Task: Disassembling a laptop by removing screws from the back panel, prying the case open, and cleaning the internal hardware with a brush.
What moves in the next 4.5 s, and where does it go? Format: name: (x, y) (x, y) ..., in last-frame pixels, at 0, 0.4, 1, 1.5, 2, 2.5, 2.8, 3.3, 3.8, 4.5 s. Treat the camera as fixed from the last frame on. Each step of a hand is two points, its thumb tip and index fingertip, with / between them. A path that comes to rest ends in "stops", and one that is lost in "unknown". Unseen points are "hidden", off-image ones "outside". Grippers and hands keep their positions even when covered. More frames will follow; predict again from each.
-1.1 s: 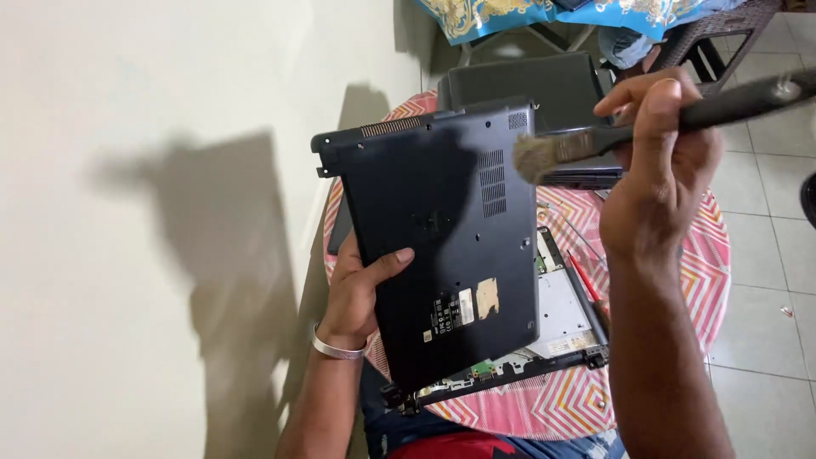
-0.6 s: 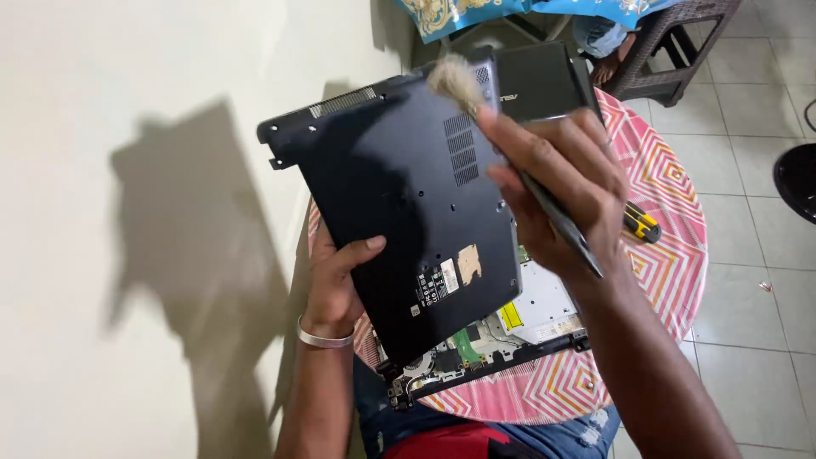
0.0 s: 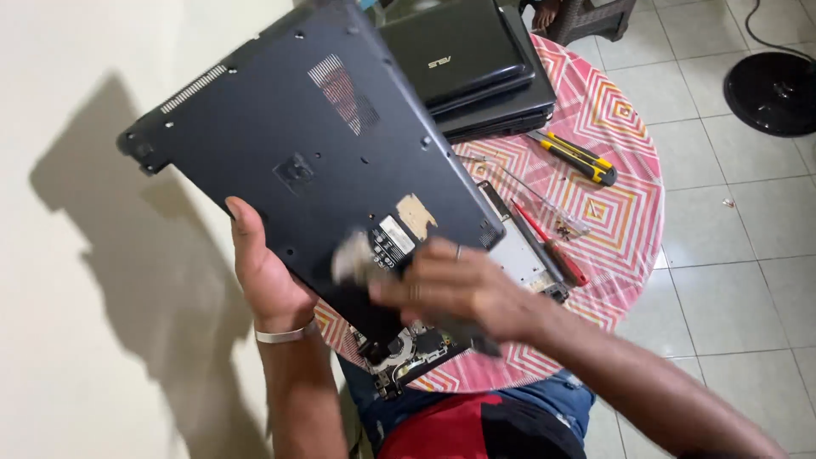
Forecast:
black laptop back panel: (325, 172) (297, 157) (348, 206) (366, 197) (393, 190) (460, 172) (471, 207) (444, 201) (452, 201) (574, 105)
black-handled paintbrush: (414, 300) (453, 390) (649, 195) (521, 181) (590, 159) (530, 121) (510, 140) (613, 337) (616, 374) (681, 228)
left hand: (227, 209)/(259, 170) (215, 216)/(227, 185) (239, 218)/(276, 186) (339, 192)/(324, 159) (406, 179)/(376, 98) (497, 205)/(453, 85) (442, 1)/(477, 76) outside/(410, 90) (414, 42)/(423, 74) (513, 22)/outside
right hand: (401, 307)/(385, 284) (450, 364)/(425, 347) (622, 197)/(622, 154) (489, 188)/(474, 135) (539, 124)/(496, 111) (489, 127)/(503, 139) (466, 155)/(455, 125) (559, 308)/(540, 313) (580, 361)/(578, 377) (601, 206)/(608, 210)

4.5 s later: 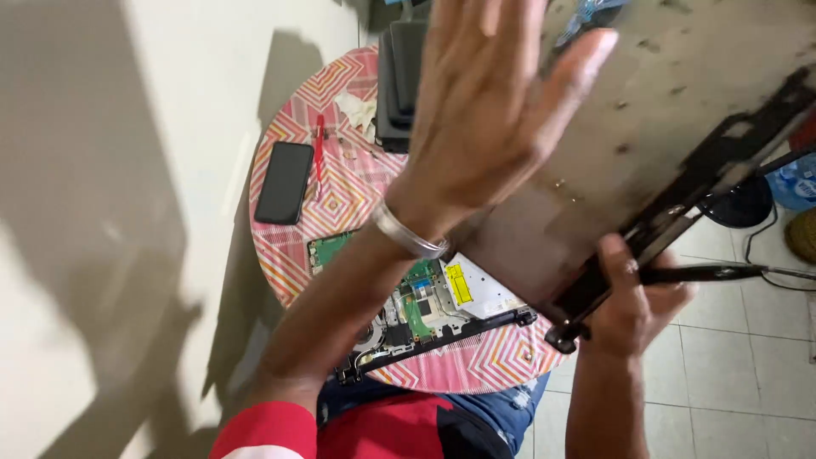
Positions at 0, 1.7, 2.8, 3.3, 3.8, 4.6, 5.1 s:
black-handled paintbrush: (676, 274) (532, 232) (574, 301) (576, 305) (581, 291) (564, 271) (559, 271)
small black laptop speaker: (405, 263) (405, 263) (383, 245) (353, 243) (309, 221) (332, 223) (387, 214)
right hand: (609, 239)/(613, 244) (526, 221)/(523, 212) (582, 272)/(575, 267) (585, 274)/(579, 268) (582, 258)/(576, 256) (572, 272)/(574, 260) (570, 280)/(570, 269)

